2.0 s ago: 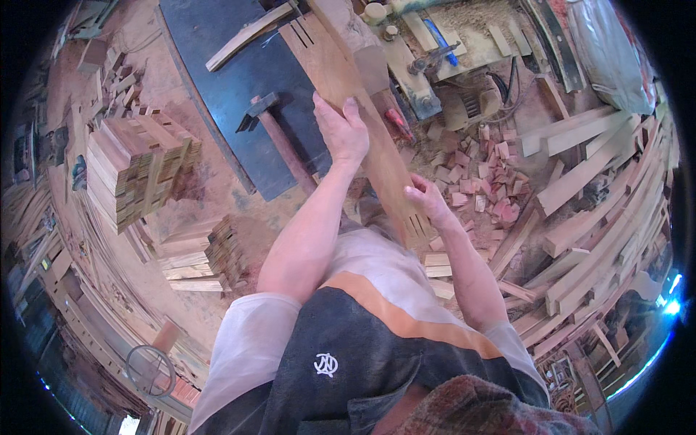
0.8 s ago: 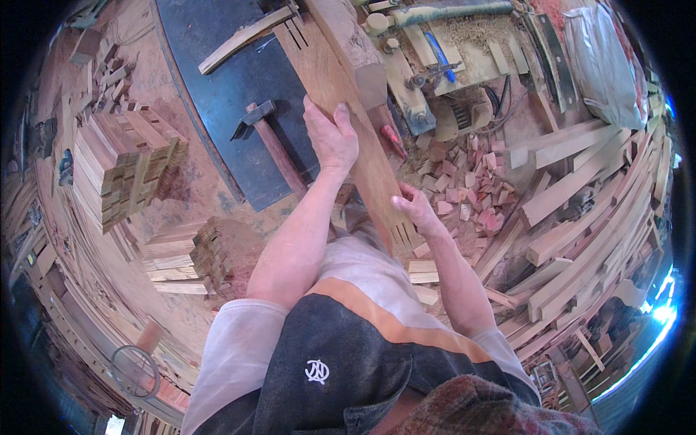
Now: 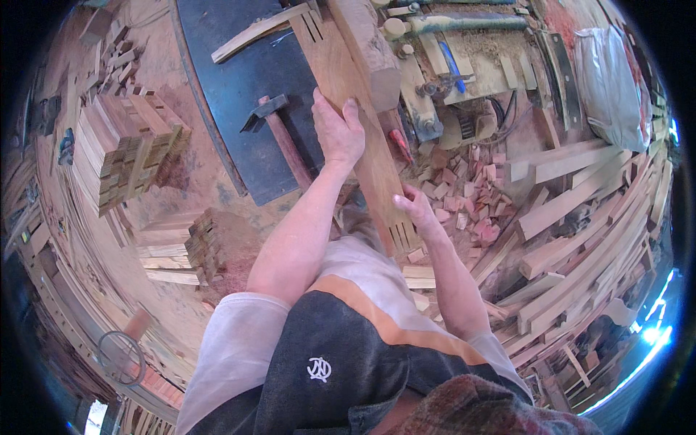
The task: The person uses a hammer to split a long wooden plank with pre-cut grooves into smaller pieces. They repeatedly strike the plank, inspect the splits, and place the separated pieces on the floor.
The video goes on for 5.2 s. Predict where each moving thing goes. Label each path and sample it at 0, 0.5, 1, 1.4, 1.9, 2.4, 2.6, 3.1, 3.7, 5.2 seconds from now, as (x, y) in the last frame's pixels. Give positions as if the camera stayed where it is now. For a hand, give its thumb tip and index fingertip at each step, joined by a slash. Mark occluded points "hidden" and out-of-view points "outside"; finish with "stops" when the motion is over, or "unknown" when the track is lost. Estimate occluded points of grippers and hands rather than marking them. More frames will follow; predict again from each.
slotted wooden plank: (361, 124) (360, 121) (358, 117) (357, 114) (357, 112) (357, 110) (357, 113) (376, 168) (412, 198) (259, 328)
wooden-handled hammer: (285, 142) (285, 142) (285, 142) (285, 142) (285, 142) (285, 142) (285, 142) (285, 142) (285, 142) (207, 342)
left hand: (352, 101)/(316, 89) (350, 98)/(314, 85) (349, 94)/(313, 81) (348, 91)/(312, 79) (347, 87)/(310, 77) (346, 85)/(308, 74) (346, 83)/(309, 73) (386, 149)/(335, 132) (387, 216)/(370, 174) (207, 335)/(206, 319)
right hand: (393, 199)/(387, 183) (392, 197)/(386, 182) (391, 193)/(385, 178) (391, 189)/(385, 177) (389, 186)/(385, 172) (388, 181)/(384, 172) (388, 181)/(384, 172) (403, 239)/(406, 218) (430, 290)/(436, 230) (353, 334)/(326, 322)

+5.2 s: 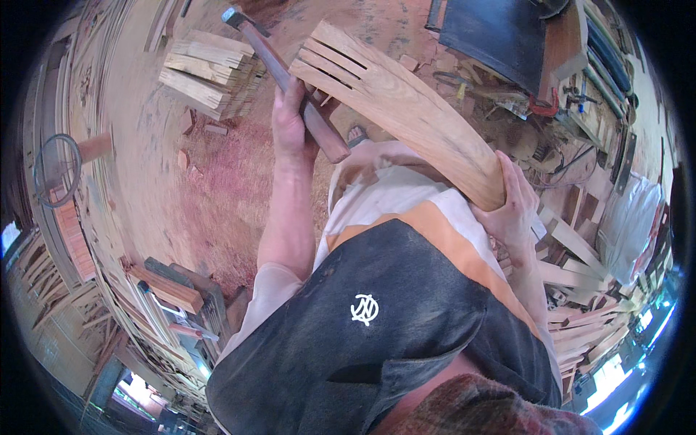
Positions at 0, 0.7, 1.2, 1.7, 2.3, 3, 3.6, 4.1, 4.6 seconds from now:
slotted wooden plank: (402, 109) (344, 113) (337, 105) (341, 105) (381, 73) (524, 121) (520, 128) (496, 115) (471, 113)
wooden-handled hammer: (285, 82) (251, 106) (251, 104) (258, 103) (285, 44) outside (413, 11) (376, 15) (320, 101)
left hand: (294, 76)/(303, 65) (239, 106)/(253, 89) (239, 100)/(251, 88) (242, 96)/(257, 84) (264, 29)/(282, 22) (492, 1)/(498, 11) (484, 11)/(493, 25) (432, 11)/(435, 19) (337, 102)/(330, 108)
right hand: (477, 198)/(500, 148) (440, 185)/(451, 132) (433, 184)/(440, 121) (432, 186)/(443, 123) (438, 186)/(475, 137) (466, 228)/(527, 226) (475, 229)/(532, 218) (474, 227)/(525, 200) (469, 215)/(513, 184)

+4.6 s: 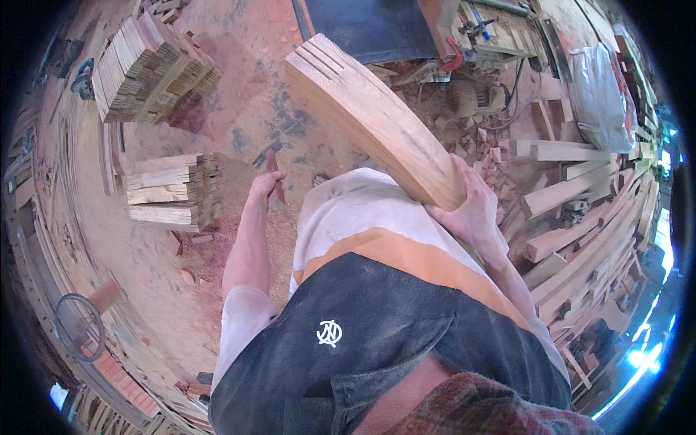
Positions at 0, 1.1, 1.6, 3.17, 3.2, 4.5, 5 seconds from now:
slotted wooden plank: (381, 120) (324, 134) (347, 124) (418, 55) (417, 53) (415, 36) (414, 34)
wooden-handled hammer: (273, 172) (245, 121) stops
left hand: (281, 170)/(279, 178) (270, 150)/(260, 115) (314, 148)/(308, 115) (424, 40)/(396, 29) (423, 39)/(395, 28) (418, 20)/(393, 9) (417, 16)/(391, 6)
right hand: (431, 206)/(455, 154) (410, 213)/(425, 156) (421, 208)/(435, 148) (445, 107)/(436, 107) (445, 105)/(435, 106) (440, 81)/(433, 83) (439, 76)/(431, 80)

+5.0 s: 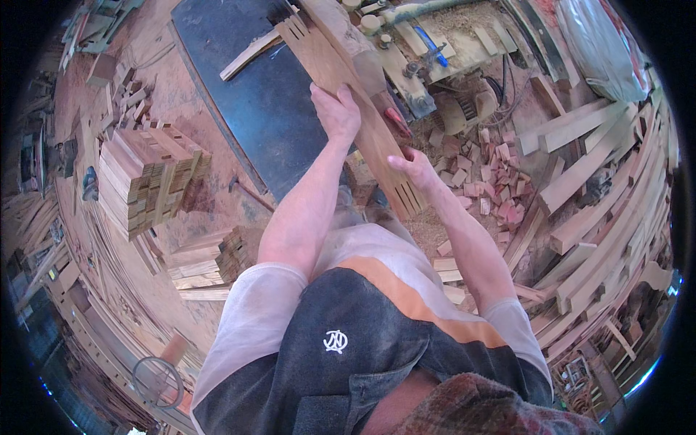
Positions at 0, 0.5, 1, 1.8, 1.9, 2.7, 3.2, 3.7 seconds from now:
slotted wooden plank: (349, 111) (352, 112) (382, 166) (370, 226) (369, 228) (314, 256) (246, 306) (230, 315)
left hand: (344, 86)/(312, 83) (344, 87)/(314, 84) (391, 173)/(375, 165) (384, 292)/(402, 252) (383, 295)/(401, 254) (347, 309)/(353, 277) (276, 327)/(270, 303) (252, 314)/(250, 298)
right hand: (390, 159)/(388, 152) (389, 163)/(390, 155) (423, 257)/(447, 221) (438, 302)/(462, 265) (438, 302)/(461, 266) (413, 296)/(404, 256) (318, 319)/(285, 281) (262, 309)/(234, 274)

